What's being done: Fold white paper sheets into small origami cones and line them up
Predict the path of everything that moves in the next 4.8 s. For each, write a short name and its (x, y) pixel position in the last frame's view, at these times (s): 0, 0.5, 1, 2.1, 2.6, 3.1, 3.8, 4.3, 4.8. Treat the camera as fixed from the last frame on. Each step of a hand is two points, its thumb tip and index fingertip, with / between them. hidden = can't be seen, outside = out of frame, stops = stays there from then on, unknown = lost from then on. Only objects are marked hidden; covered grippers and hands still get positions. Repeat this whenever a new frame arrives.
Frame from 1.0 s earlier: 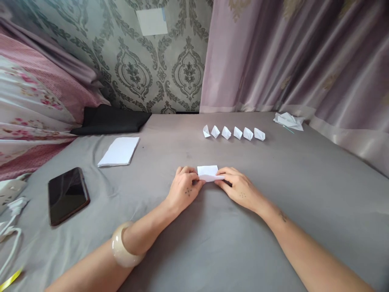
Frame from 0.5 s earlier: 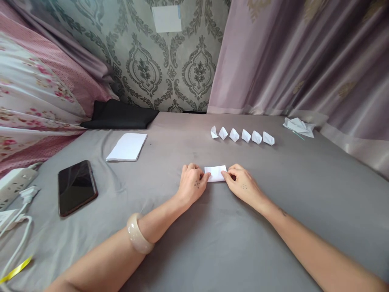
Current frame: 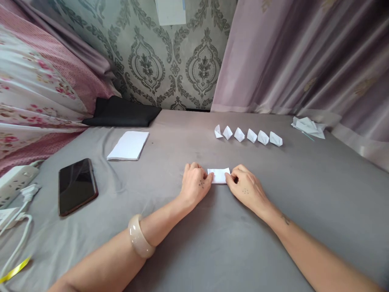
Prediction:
left hand: (211, 174)/(207, 184) (211, 174)/(206, 184) (211, 174)/(205, 184) (208, 178)/(215, 179) (200, 178)/(214, 178) (209, 178)/(215, 178) (210, 180)/(213, 177) (211, 181)/(210, 171) (212, 180)/(213, 180)
right hand: (228, 174)/(236, 184) (227, 174)/(234, 184) (227, 175)/(233, 183) (228, 185)/(217, 183) (216, 197)/(209, 184) (215, 200)/(211, 184) (224, 195)/(226, 187) (231, 186)/(235, 193) (229, 182)/(235, 165)

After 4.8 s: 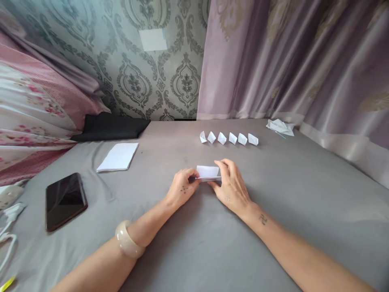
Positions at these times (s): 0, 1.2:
white paper sheet: (208, 173) (199, 170)
right hand: (213, 180)/(216, 163) (211, 180)/(208, 182)

